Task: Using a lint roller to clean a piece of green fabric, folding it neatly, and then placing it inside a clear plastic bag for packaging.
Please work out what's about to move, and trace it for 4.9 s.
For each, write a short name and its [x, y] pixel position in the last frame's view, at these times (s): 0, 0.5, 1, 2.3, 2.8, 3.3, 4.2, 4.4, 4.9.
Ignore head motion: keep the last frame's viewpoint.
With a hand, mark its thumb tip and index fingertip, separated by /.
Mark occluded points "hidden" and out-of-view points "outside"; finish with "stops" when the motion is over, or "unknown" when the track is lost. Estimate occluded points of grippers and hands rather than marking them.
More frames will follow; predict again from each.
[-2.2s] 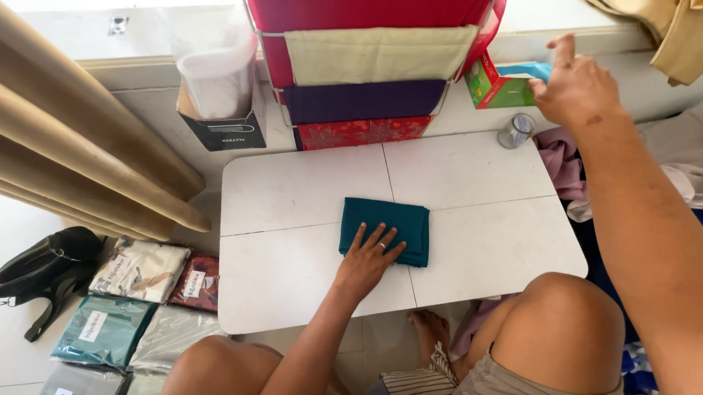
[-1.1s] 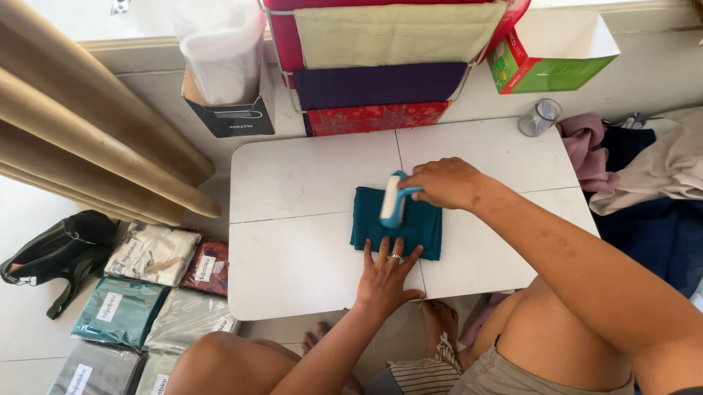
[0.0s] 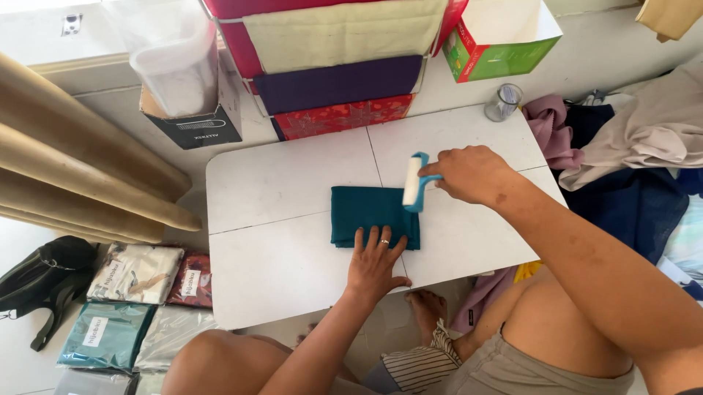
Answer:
blue and white lint roller: [418, 181] [426, 182] [402, 187] [419, 173] [400, 206] [374, 189] [424, 216] [419, 212] outside
folded teal green fabric: [375, 217] [381, 219] [384, 217] [377, 216] [388, 223] [389, 224] [385, 222] stops
left hand: [408, 284]/[402, 240] [361, 219]/[375, 207] [392, 241]/[371, 222] [379, 235]/[369, 219] [366, 234]/[354, 212] [364, 231]/[369, 222] [373, 237]/[370, 203] [372, 236]/[368, 203] [429, 237]/[401, 207]
right hand: [440, 180]/[429, 175] [451, 180]/[437, 172] [425, 193]/[413, 180] [447, 177]/[434, 166] [417, 207]/[407, 199] [393, 189]/[381, 181] [446, 212]/[432, 209] [439, 208]/[426, 206] [573, 56]/outside

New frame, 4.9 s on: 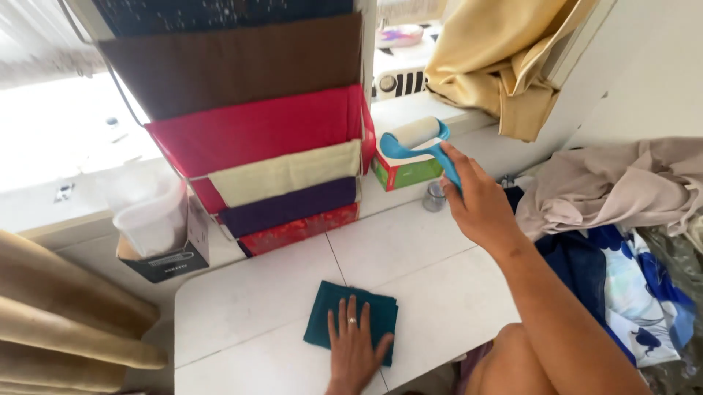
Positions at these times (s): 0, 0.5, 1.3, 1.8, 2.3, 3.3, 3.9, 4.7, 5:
blue and white lint roller: [423, 145] [417, 146] [422, 165] stops
clear plastic bag: hidden hidden hidden outside outside [244, 333] [261, 313] [273, 362] [270, 345]
left hand: [395, 332]/[365, 307] [369, 355]/[378, 318] [283, 303]/[282, 291] [288, 318]/[277, 299] [319, 319]/[307, 300] [289, 286]/[284, 282] [283, 281]/[282, 270] [288, 312]/[292, 304] [278, 302]/[248, 278]
right hand: [446, 183]/[445, 144] [430, 163]/[432, 144] [354, 321]/[329, 302] [180, 227]/[190, 216] [68, 171]/[60, 166] [334, 250]/[328, 251] [325, 260]/[319, 253] [333, 303]/[311, 293] [323, 317]/[321, 315]

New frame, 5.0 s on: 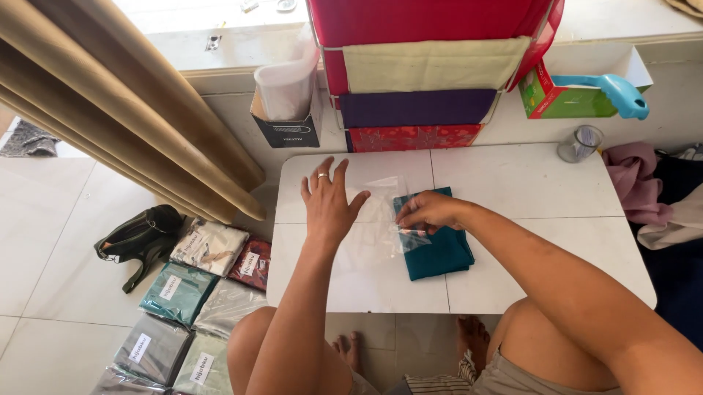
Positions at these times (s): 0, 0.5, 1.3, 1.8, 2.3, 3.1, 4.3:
folded teal green fabric: [434, 237] [434, 237] [469, 229] [468, 189] [447, 206] [441, 176] [438, 230]
clear plastic bag: [371, 225] [366, 237] [359, 225] [423, 228] [423, 228] [423, 228] hidden
left hand: [367, 195]/[344, 163] [360, 251]/[366, 223] [383, 239]/[374, 202] [429, 200]/[419, 186] [412, 218]/[408, 193] [407, 210]/[399, 174] [438, 217]/[428, 199]
right hand: [402, 225]/[400, 223] [424, 197]/[423, 182] [471, 217]/[474, 204] [495, 179]/[489, 156] [484, 204]/[474, 183] [501, 158]/[489, 163] [433, 252]/[419, 195]

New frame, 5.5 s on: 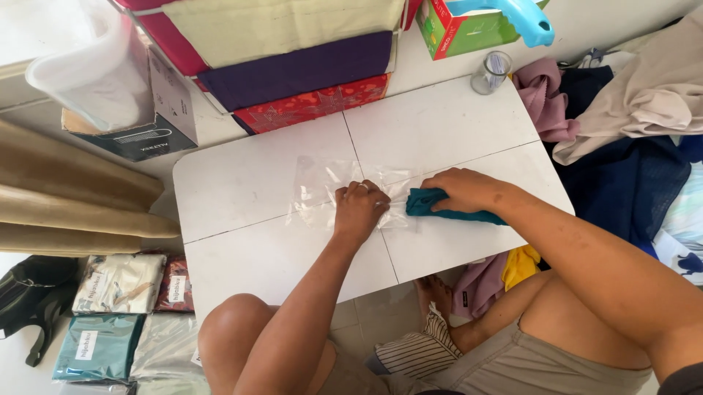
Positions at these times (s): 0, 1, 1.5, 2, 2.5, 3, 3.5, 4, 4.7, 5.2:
folded teal green fabric: [455, 207] [433, 203] [397, 192] [363, 220] [338, 221] [316, 196] [334, 195] [330, 196] [310, 190] [324, 189]
clear plastic bag: [357, 197] [353, 199] [320, 177] [238, 231] [200, 240] [209, 226] [222, 207] [208, 205] [153, 232] [178, 210]
left hand: [386, 208]/[385, 203] [389, 190]/[392, 185] [312, 194]/[323, 176] [274, 217]/[324, 180] [238, 217]/[301, 185] [231, 205]/[307, 172] [249, 193]/[317, 173] [254, 189]/[314, 170] [226, 188]/[298, 170] [245, 198]/[306, 166]
right hand: [437, 206]/[421, 189] [412, 203]/[395, 154] [371, 188]/[372, 145] [330, 235]/[313, 137] [343, 206]/[316, 143] [311, 242]/[324, 197] [328, 263]/[312, 182] [319, 255]/[304, 187] [335, 258]/[325, 235] [330, 262]/[302, 186]

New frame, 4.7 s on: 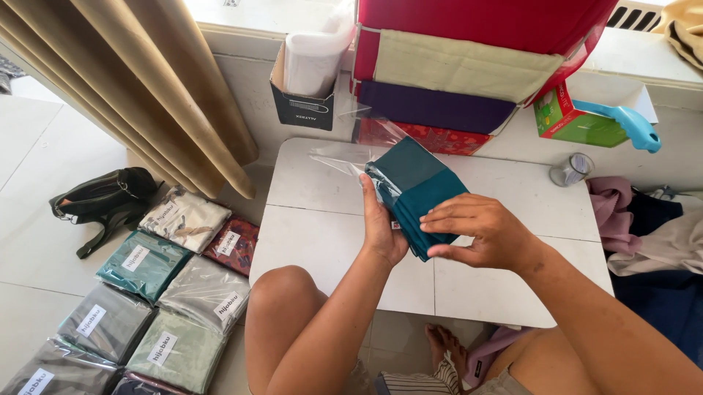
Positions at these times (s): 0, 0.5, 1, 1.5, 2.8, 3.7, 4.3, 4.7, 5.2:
folded teal green fabric: [417, 195] [425, 200] [435, 214] [419, 203] [401, 212] [471, 210] [460, 215] [448, 222] [444, 227]
clear plastic bag: [379, 155] [386, 152] [401, 157] [391, 170] [383, 198] [459, 225] [457, 226] [453, 221] [450, 219]
left hand: [356, 170]/[397, 184] [363, 184]/[407, 182] [388, 177]/[434, 190] [362, 173]/[411, 189] [357, 183]/[408, 192] [457, 255]/[456, 193] [457, 217]/[451, 208] [447, 201]/[449, 199] [437, 232]/[417, 157]
right hand: [426, 252]/[423, 231] [414, 257]/[409, 191] [407, 256]/[400, 186] [439, 295]/[411, 200] [423, 224]/[408, 210] [508, 222]/[496, 204] [517, 209]/[508, 186] [511, 202]/[503, 195] [475, 222]/[474, 209]

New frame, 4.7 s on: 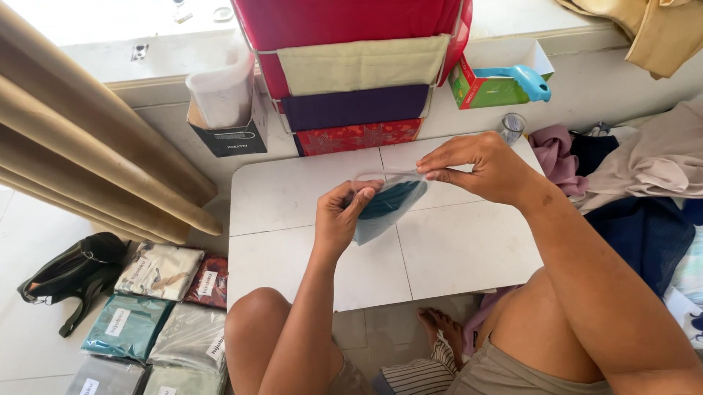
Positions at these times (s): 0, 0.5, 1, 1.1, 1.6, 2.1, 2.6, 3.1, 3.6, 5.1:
folded teal green fabric: [387, 206] [385, 212] [394, 178] [395, 187] [381, 204] [365, 214] [369, 236] stops
clear plastic bag: [388, 204] [386, 203] [394, 153] [399, 164] [395, 192] [376, 211] [381, 233] stops
small white label card: hidden hidden hidden hidden hidden hidden hidden hidden [482, 147] [425, 217]
left hand: [376, 188]/[379, 185] [364, 219]/[339, 153] [375, 230]/[372, 211] [375, 237]/[374, 218] [344, 204]/[339, 193] [373, 246]/[369, 222] [380, 249]/[386, 222] [387, 239]/[389, 215] [362, 244]/[365, 217] [356, 230]/[345, 209]
right hand: [427, 175]/[418, 170] [409, 200]/[405, 188] [414, 189]/[411, 170] [426, 190]/[417, 169] [429, 181]/[428, 172] [495, 178]/[495, 175] [530, 124]/[530, 121] [519, 120]/[525, 121] [483, 149]/[480, 141] [427, 189]/[420, 208]

